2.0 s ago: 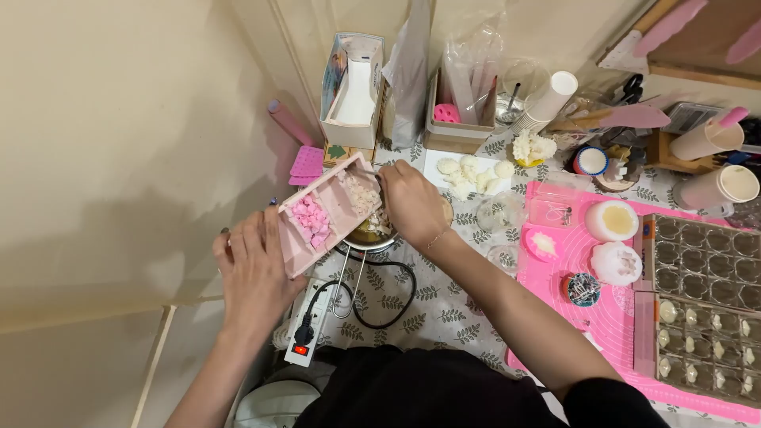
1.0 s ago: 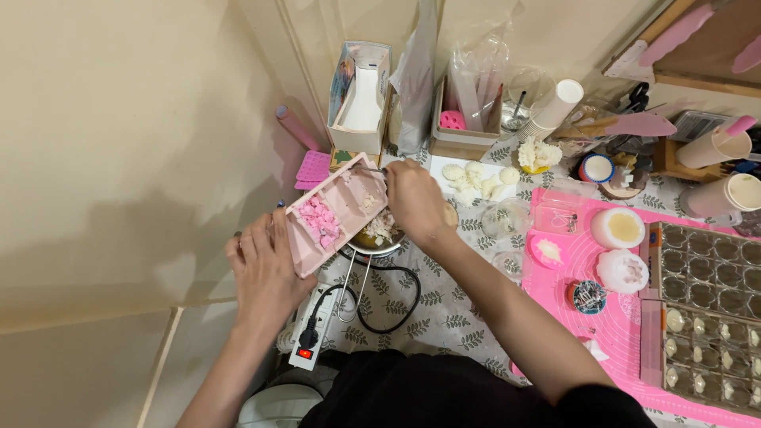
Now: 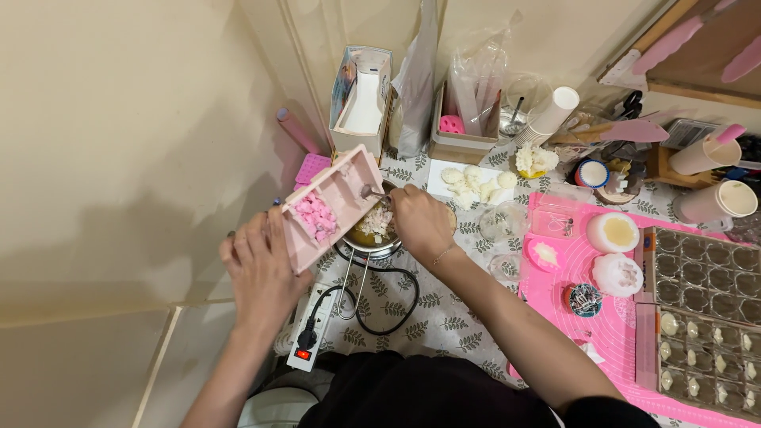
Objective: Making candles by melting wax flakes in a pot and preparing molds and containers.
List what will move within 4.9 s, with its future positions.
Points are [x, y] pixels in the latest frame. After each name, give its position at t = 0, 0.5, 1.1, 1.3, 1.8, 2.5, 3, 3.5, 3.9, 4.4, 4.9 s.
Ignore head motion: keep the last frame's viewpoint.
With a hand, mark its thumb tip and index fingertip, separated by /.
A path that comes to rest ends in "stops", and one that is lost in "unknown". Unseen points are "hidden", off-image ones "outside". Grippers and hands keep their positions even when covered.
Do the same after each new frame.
small metal spoon: [377, 194] [379, 194] [369, 173] [370, 170] [366, 179] [369, 190] [374, 196] [386, 206] [372, 193] [379, 202] [381, 195]
right hand: [403, 208]/[400, 205] [400, 199]/[400, 200] [398, 183]/[385, 191] [402, 181]/[389, 191] [389, 190]/[377, 198] [389, 191]/[381, 200] [396, 199]/[392, 209] [406, 207]/[401, 222] [395, 195]/[388, 208] [398, 206]/[396, 211] [397, 198]/[397, 203]

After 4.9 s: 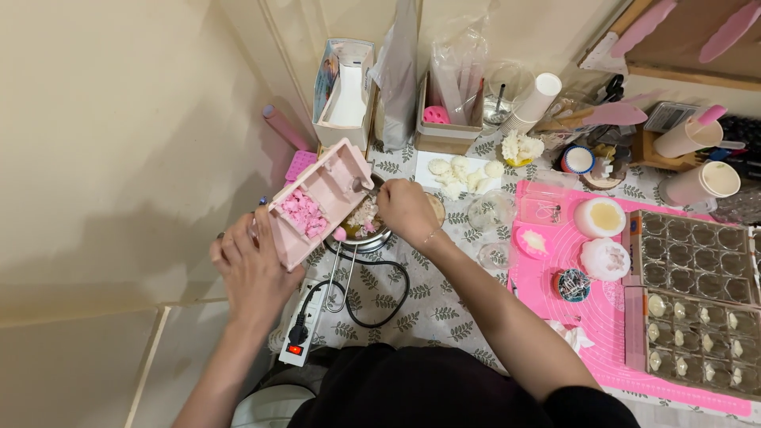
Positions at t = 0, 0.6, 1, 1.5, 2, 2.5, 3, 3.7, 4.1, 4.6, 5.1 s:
pale pink divided mold tray: [320, 203] [318, 193] [301, 186] [318, 194] [322, 229] [316, 230] [315, 241] [305, 243] [305, 229] [316, 200] [322, 199]
small metal spoon: [366, 189] [364, 202] [360, 190] [339, 127] [325, 139] [314, 133] [351, 174] [355, 194] [376, 206] [318, 188] [334, 190]
left hand: [299, 270]/[261, 209] [314, 264]/[257, 208] [329, 251]/[247, 219] [336, 267]/[267, 225] [327, 269]/[282, 227] [277, 248]/[301, 250] [279, 247]/[277, 241] [272, 240]/[270, 234] [266, 232]/[264, 231] [288, 203]/[282, 197] [292, 201]/[284, 196]
right hand: [383, 192]/[383, 197] [392, 207]/[392, 216] [391, 198]/[387, 205] [373, 148]/[360, 148] [350, 152]/[342, 156] [344, 150]/[336, 154] [377, 166]/[381, 167] [363, 197]/[372, 204] [394, 195]/[397, 198] [341, 187]/[347, 194] [360, 188]/[364, 192]

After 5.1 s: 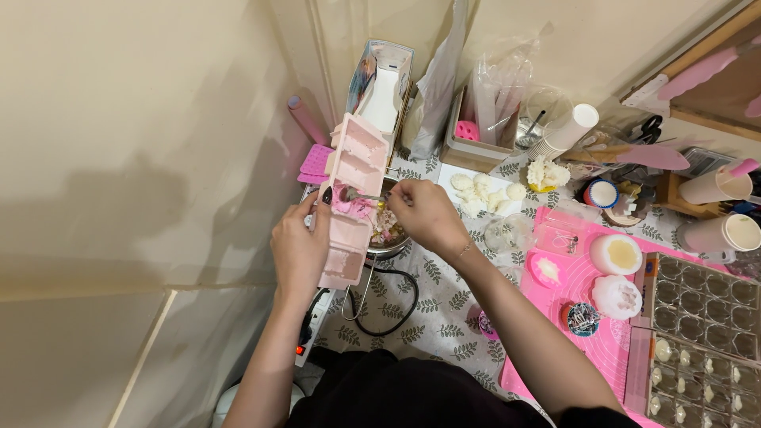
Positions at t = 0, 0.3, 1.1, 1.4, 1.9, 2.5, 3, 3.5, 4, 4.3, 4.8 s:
small metal spoon: [366, 196] [354, 189] [359, 193] [357, 200] [368, 202] [375, 192] [365, 196] [384, 197] [365, 198] [386, 203] [370, 200]
left hand: [323, 202]/[314, 195] [324, 200]/[315, 192] [324, 200]/[317, 190] [336, 201]/[315, 188] [334, 199]/[319, 188] [336, 198]/[322, 186] [338, 204]/[336, 185] stops
right hand: [394, 198]/[395, 202] [380, 191]/[384, 198] [386, 195]/[388, 200] [376, 199]/[378, 207] [392, 203]/[394, 209] [398, 193]/[401, 200] [387, 192]/[389, 196] [404, 198]/[408, 203] [386, 199]/[387, 205] [408, 203]/[409, 207] [388, 198]/[389, 207]

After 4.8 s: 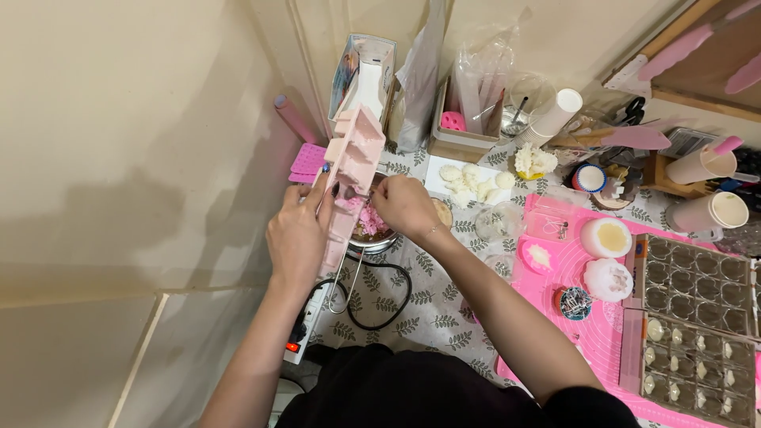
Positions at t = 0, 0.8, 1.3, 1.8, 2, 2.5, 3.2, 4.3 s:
small metal spoon: [361, 196] [361, 197] [361, 202] [358, 196] [363, 201] [365, 203] [360, 196] [379, 210]
left hand: [329, 195]/[325, 177] [326, 195]/[322, 177] [329, 195]/[325, 177] [333, 195]/[331, 176] [331, 193]/[329, 174] [327, 192]/[323, 172] [331, 198]/[329, 178] [343, 201]/[339, 184]
right hand: [379, 193]/[381, 202] [386, 198]/[386, 204] [381, 205]/[382, 213] [386, 200]/[383, 205] [384, 209]/[385, 213] [383, 208]/[384, 211] [384, 200]/[382, 200] [397, 216]/[396, 224]

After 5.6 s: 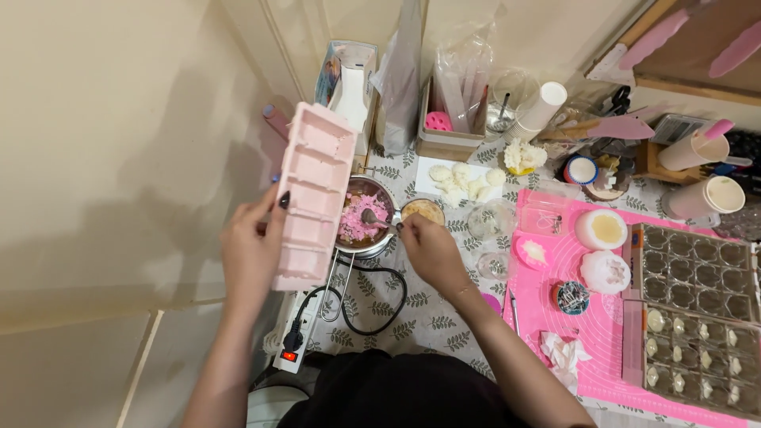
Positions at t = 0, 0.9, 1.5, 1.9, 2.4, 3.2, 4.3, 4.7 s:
pale pink divided mold tray: [312, 197] [321, 234] [329, 229] [335, 240] [322, 242] [330, 241] [327, 223] [332, 228]
small metal spoon: [382, 222] [347, 168] [364, 185] [348, 189] [342, 187] [370, 191] stops
left hand: [280, 208]/[275, 184] [280, 244]/[285, 219] [285, 249]/[287, 224] [294, 252]/[299, 228] [280, 243]/[290, 219] [289, 238]/[301, 213] [288, 241]/[294, 209] [294, 245]/[299, 212]
right hand: [406, 227]/[407, 229] [371, 184]/[372, 174] [386, 201]/[392, 201] [371, 203]/[373, 198] [367, 206]/[368, 192] [420, 213]/[396, 190] [408, 198]/[402, 202] [400, 197]/[399, 196]

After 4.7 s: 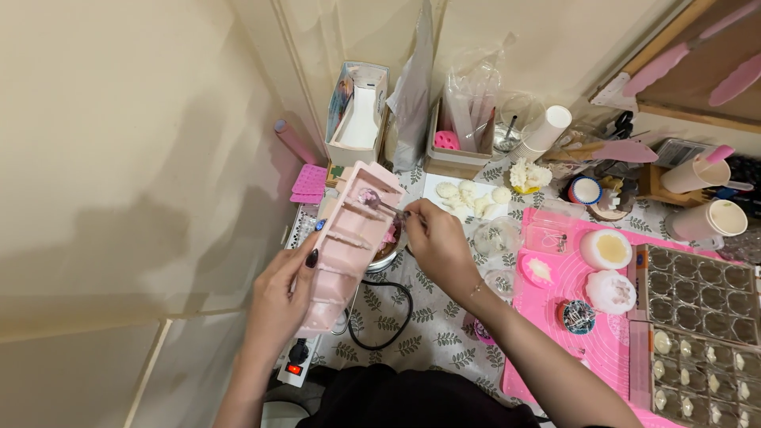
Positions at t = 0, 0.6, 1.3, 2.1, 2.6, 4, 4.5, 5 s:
pale pink divided mold tray: [346, 246] [339, 256] [310, 267] [316, 268] [323, 260] [334, 261] [340, 268] [338, 271]
small metal spoon: [385, 206] [373, 203] [394, 242] [368, 212] [374, 217] [361, 207] [354, 207] [362, 208]
left hand: [309, 262]/[315, 230] [303, 266]/[305, 233] [277, 262]/[277, 243] [284, 273]/[288, 243] [290, 261]/[299, 233] [302, 271]/[303, 240] [304, 276]/[303, 245] [308, 266]/[309, 241]
right hand: [412, 216]/[410, 215] [400, 217]/[389, 220] [421, 272]/[416, 257] [404, 235]/[391, 216] [409, 228]/[396, 215] [392, 224]/[377, 224] [375, 216]/[365, 224] [382, 221]/[378, 221]

